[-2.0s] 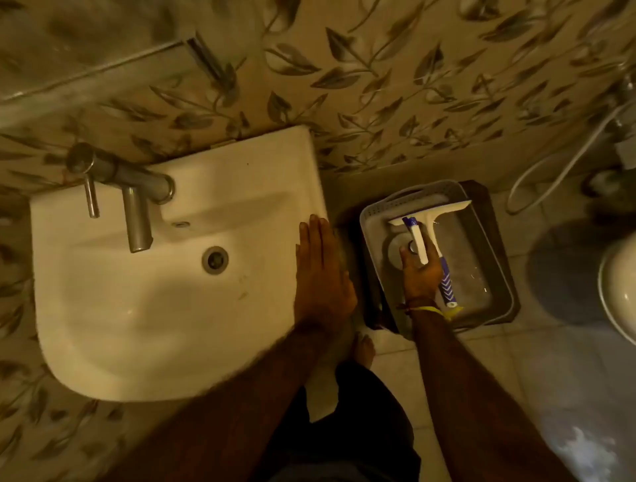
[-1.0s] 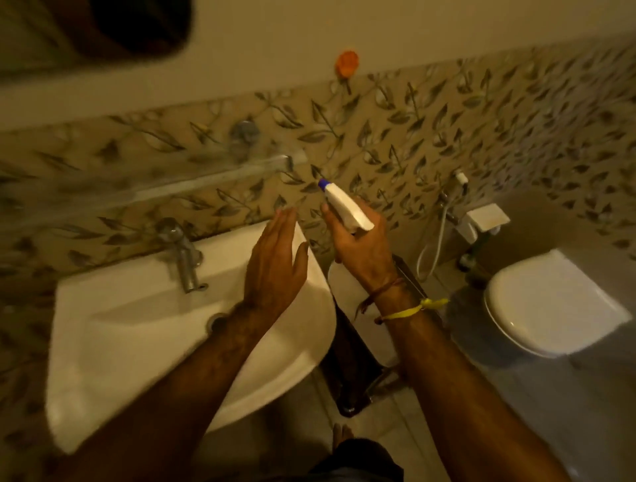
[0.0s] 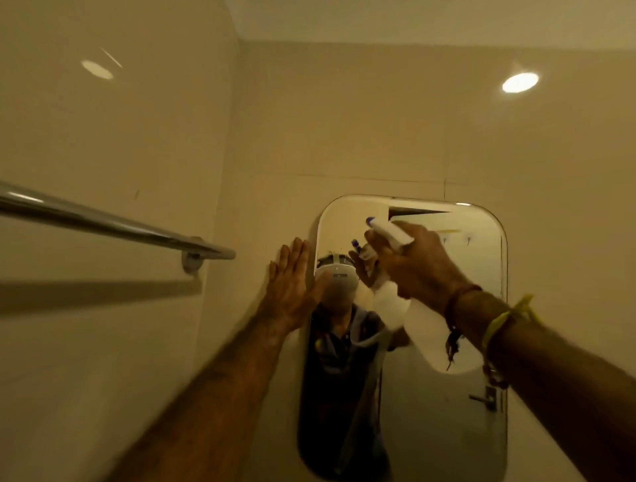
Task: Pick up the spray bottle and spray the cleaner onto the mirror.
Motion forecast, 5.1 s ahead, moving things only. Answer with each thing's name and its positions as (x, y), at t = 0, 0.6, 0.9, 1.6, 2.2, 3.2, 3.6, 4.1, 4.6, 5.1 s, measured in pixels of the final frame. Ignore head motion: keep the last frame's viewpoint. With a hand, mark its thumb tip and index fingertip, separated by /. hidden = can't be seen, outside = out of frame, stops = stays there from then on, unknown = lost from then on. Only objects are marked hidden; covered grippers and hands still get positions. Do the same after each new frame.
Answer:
white spray bottle with blue nozzle: (429, 308) (530, 306) (562, 321) (411, 349) (396, 418) (429, 362) (477, 337) (444, 399) (370, 444) outside
left hand: (328, 269)/(304, 240) (347, 264)/(306, 245) (336, 276)/(301, 252) (311, 297)/(298, 264) (308, 322)/(293, 289) (316, 323)/(297, 296) (328, 305)/(307, 264) (331, 310)/(314, 267) (326, 310)/(312, 272) (335, 334)/(317, 290)
right hand: (369, 231)/(371, 238) (486, 213)/(485, 228) (520, 226)/(519, 239) (365, 265)/(369, 272) (342, 347)/(350, 340) (376, 288)/(383, 297) (449, 257)/(454, 269) (422, 313)/(423, 322) (331, 373)/(345, 353) (356, 444)/(359, 444)

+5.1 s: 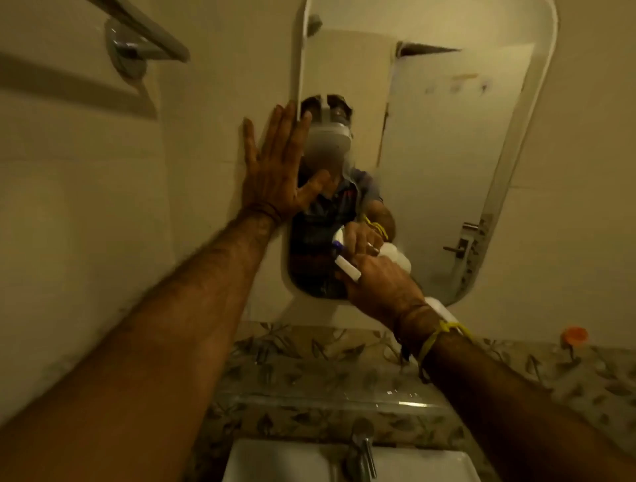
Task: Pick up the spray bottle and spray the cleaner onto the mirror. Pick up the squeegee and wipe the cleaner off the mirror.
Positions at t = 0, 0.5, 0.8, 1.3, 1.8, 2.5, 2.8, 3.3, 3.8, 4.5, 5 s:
white spray bottle with blue nozzle: (388, 296) (454, 305) (492, 285) (506, 170) (505, 272) (402, 356) (351, 338) (448, 353) (513, 418) outside outside
left hand: (325, 168)/(302, 116) (323, 175)/(296, 124) (333, 172)/(300, 120) (331, 163)/(297, 110) (326, 186)/(294, 134) (310, 227)/(289, 187) (310, 229)/(289, 188) (316, 233)/(291, 188) (440, 347)/(421, 293) outside outside
right hand: (343, 269)/(346, 270) (407, 273)/(413, 270) (463, 226)/(469, 238) (497, 70)/(493, 84) (492, 190)/(490, 199) (352, 303)/(358, 307) (305, 295)/(315, 300) (423, 292)/(431, 306) (496, 329)/(510, 344) outside outside

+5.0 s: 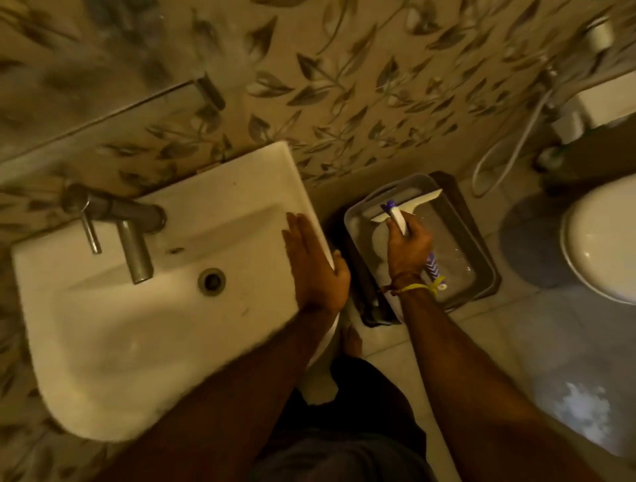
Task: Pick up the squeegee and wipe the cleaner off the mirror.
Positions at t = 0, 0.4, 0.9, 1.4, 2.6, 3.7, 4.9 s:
white squeegee with blue handle: (417, 227) (417, 227) (417, 227) (416, 232) (451, 174) hidden hidden
left hand: (338, 251)/(297, 218) (337, 252)/(300, 218) (338, 253)/(301, 219) (336, 252)/(300, 219) (288, 251)/(246, 173) unknown
right hand: (389, 223)/(394, 218) (384, 218)/(388, 214) (420, 220)/(417, 219) (415, 249)/(420, 239) (437, 170)/(447, 146) unknown

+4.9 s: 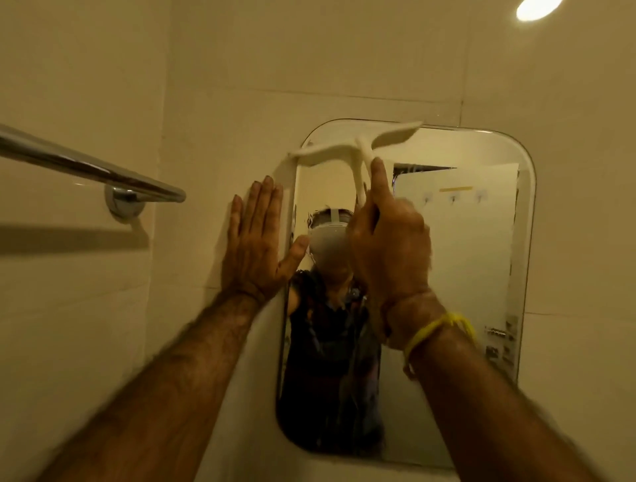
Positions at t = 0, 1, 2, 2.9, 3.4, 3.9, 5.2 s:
white squeegee with blue handle: (373, 174) (419, 215) (463, 241) (412, 234) (376, 252) (343, 269) (490, 265)
left hand: (302, 233)/(274, 186) (326, 250)/(297, 194) (331, 260)/(315, 204) (311, 254)/(302, 204) unknown
right hand: (364, 200)/(380, 158) (404, 244)/(431, 207) (448, 253)/(480, 226) (400, 250)/(438, 224) unknown

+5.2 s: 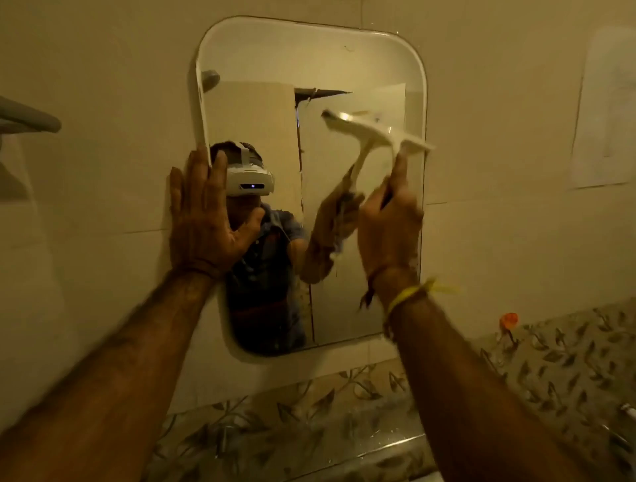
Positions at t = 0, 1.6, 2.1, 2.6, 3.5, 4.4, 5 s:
white squeegee with blue handle: (396, 161) hidden (340, 182) (393, 187) (391, 233) (264, 248) (297, 348)

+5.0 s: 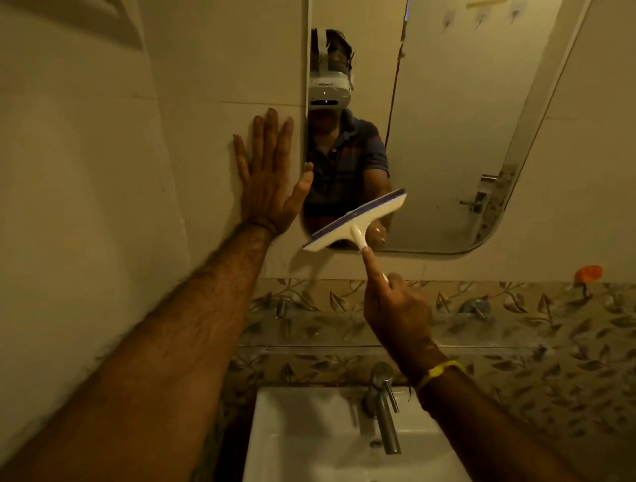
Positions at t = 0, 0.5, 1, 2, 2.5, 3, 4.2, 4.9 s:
white squeegee with blue handle: (363, 244) (389, 249) (446, 195) (489, 214) (399, 222) (307, 230) (402, 206) outside
left hand: (307, 167)/(282, 120) (320, 163)/(285, 124) (331, 159)/(285, 125) (333, 165)/(286, 131) (328, 168)/(289, 133) (278, 125)/(277, 112) (322, 96)/(277, 57) (349, 63)/(294, 25)
right hand: (370, 281)/(371, 246) (399, 282)/(400, 245) (438, 221)/(456, 187) (478, 229)/(494, 213) unknown

